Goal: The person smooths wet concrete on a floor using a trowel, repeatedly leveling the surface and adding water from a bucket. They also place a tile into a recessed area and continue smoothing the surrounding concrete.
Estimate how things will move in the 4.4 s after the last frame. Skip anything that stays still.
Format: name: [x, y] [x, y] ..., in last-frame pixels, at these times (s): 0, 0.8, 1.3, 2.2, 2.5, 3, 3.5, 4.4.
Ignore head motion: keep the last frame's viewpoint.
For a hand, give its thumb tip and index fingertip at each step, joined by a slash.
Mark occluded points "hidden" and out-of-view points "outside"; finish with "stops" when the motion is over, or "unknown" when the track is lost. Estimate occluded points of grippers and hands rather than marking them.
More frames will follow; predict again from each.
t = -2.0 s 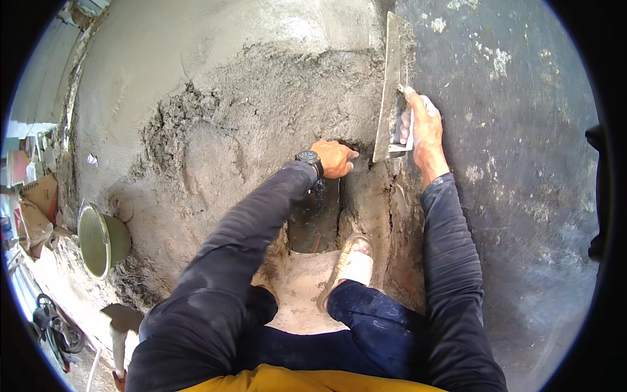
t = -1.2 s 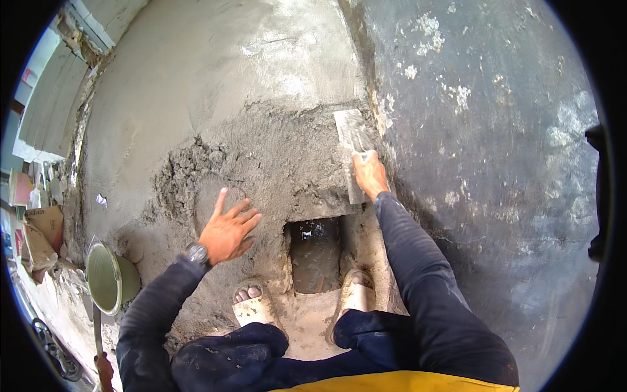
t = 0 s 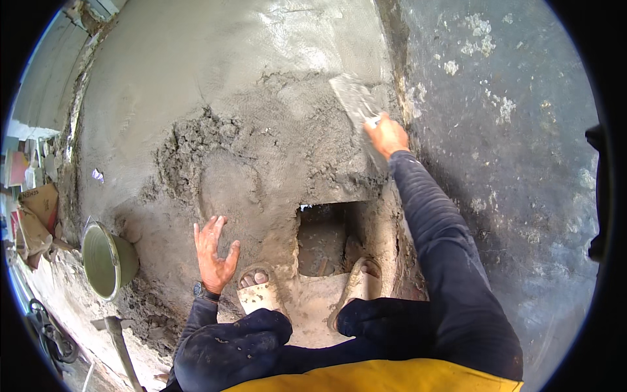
rectangular metal finishing trowel: [362, 118] [385, 123] [376, 137] [376, 215] [367, 199] [394, 127] [371, 111] [371, 154]
left hand: [235, 245]/[224, 219] [222, 247]/[217, 227] [232, 239]/[223, 212] [226, 231]/[208, 203] [219, 231]/[199, 202] [219, 237]/[199, 207] [234, 250]/[218, 218] [228, 246]/[209, 216]
right hand: [360, 123]/[378, 120] [390, 121]/[388, 134] [385, 139]/[384, 152] [381, 223]/[390, 227] [373, 196]/[378, 205] [399, 128]/[402, 141] [381, 103]/[383, 114] [378, 163]/[383, 171]

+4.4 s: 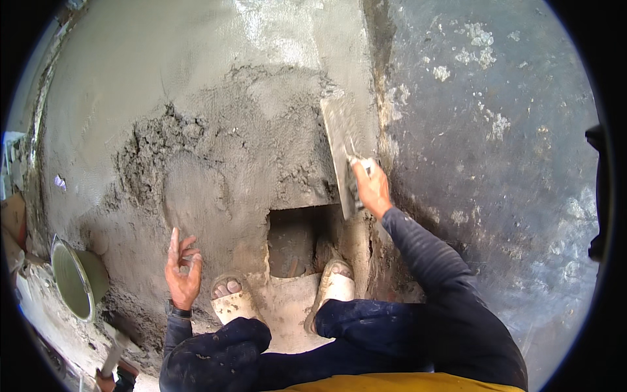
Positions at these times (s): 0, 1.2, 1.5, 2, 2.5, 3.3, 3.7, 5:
rectangular metal finishing trowel: [345, 155] [320, 94] [244, 104] [174, 162] [156, 173] [167, 107] [334, 88] [284, 118]
left hand: [198, 257]/[175, 227] [250, 292]/[238, 262] [268, 304]/[258, 270] [271, 305]/[259, 267] [271, 306]/[258, 265] [269, 306]/[252, 267] [267, 305]/[252, 267] [59, 180]/[42, 143]
right hand: [353, 165]/[357, 173] [327, 89]/[327, 107] [250, 97]/[258, 112] [181, 157]/[199, 154] [159, 174]/[177, 168] [174, 118]/[193, 102] [335, 81]/[348, 90] [291, 136]/[304, 124]

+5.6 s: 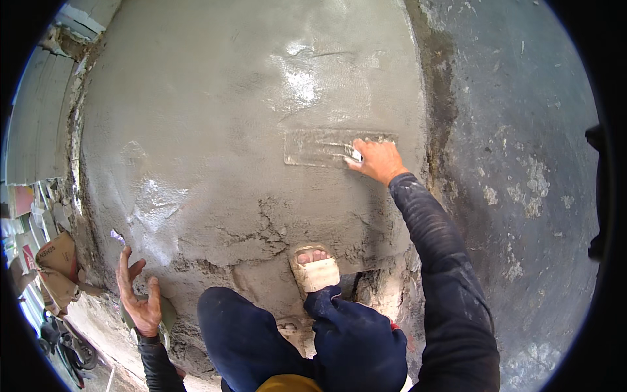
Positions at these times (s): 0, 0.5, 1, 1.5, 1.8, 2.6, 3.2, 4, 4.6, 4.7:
rectangular metal finishing trowel: [339, 149] [344, 104] [356, 95] [306, 103] [384, 81] [386, 151] [413, 188] [362, 115] [332, 107] [346, 86]
left hand: [149, 283]/[122, 252] [125, 302]/[94, 278] [135, 320]/[103, 297] [150, 305]/[121, 282] [140, 325]/[112, 305] [160, 325]/[130, 303] [157, 305]/[125, 272] [193, 326]/[145, 293] [200, 337]/[148, 299] [199, 341]/[147, 304]
right hand: [348, 162]/[359, 148] [353, 117]/[365, 105] [364, 95]/[379, 89] [316, 98]/[331, 95] [382, 75]/[395, 83] [385, 155]/[389, 162] [413, 192]/[417, 200] [363, 113]/[368, 127] [329, 110]/[349, 102] [337, 85]/[355, 88]

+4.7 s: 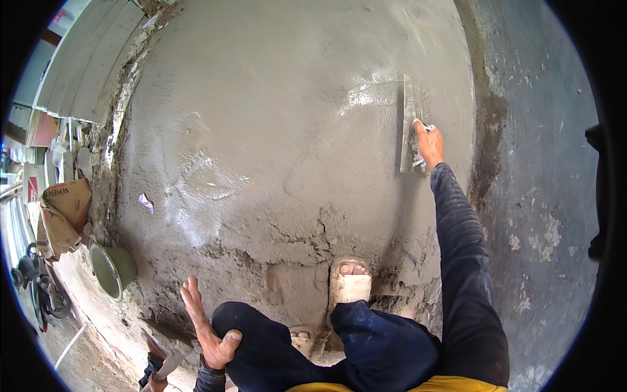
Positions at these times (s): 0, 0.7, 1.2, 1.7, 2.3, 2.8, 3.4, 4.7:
rectangular metal finishing trowel: [413, 124] [443, 151] [430, 143] [434, 237] [384, 247] [359, 222] [318, 208] outside
left hand: [242, 333]/[181, 282] [241, 320]/[190, 273] [226, 316]/[173, 269] [233, 306]/[188, 255] [248, 304]/[202, 247] [259, 318]/[211, 255] [273, 365]/[221, 301] outside
right hand: [408, 122]/[419, 128] [442, 153]/[453, 158] [434, 142]/[435, 151] [442, 241]/[438, 249] [391, 256]/[393, 260] [371, 230]/[376, 234] [328, 213]/[343, 212] outside

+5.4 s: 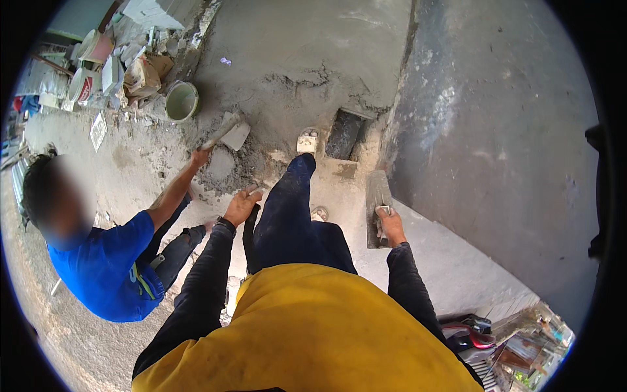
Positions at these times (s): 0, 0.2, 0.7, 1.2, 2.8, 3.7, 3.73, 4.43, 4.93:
rectangular metal finishing trowel: [378, 209] [366, 278] [374, 288] [371, 287] [384, 236] [370, 70] [364, 61] [235, 60] [238, 126]
left hand: [260, 195]/[259, 191] [266, 223]/[258, 205] [264, 262]/[249, 260] [261, 275]/[252, 270] [234, 228]/[231, 220] [234, 195]/[237, 192] [232, 186]/[236, 184] [267, 210]/[272, 217] [278, 276]/[289, 278]
right hand: [377, 208]/[379, 213] [365, 273]/[363, 278] [378, 283]/[374, 288] [372, 281]/[370, 285] [379, 238]/[380, 238] [353, 63]/[357, 70] [349, 52]/[353, 59] [230, 60]/[239, 56] [230, 131]/[236, 127]

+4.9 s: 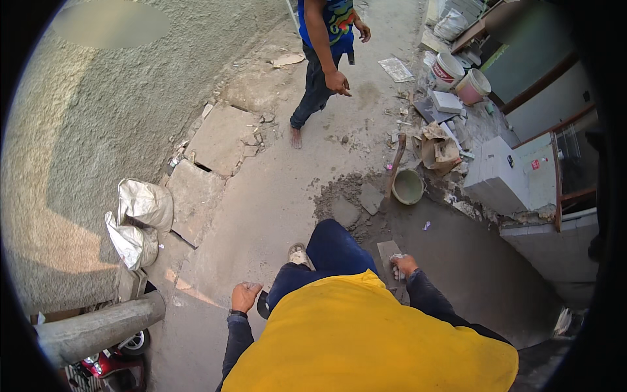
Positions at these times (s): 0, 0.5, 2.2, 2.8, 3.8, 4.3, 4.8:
rectangular metal finishing trowel: [393, 267] [358, 257] [345, 138] hidden hidden hidden hidden
left hand: [260, 286]/[255, 293] [239, 235]/[236, 226] [357, 58]/[366, 61] [439, 72]/[441, 68] [454, 128]/[448, 126] [467, 127]/[461, 127] [460, 130]/[464, 130]
right hand: [391, 259]/[393, 263] [353, 236]/[356, 244] [349, 126]/[342, 132] [348, 123]/[344, 127] [398, 112]/[387, 114] [393, 106]/[381, 109] [376, 86]/[362, 90]

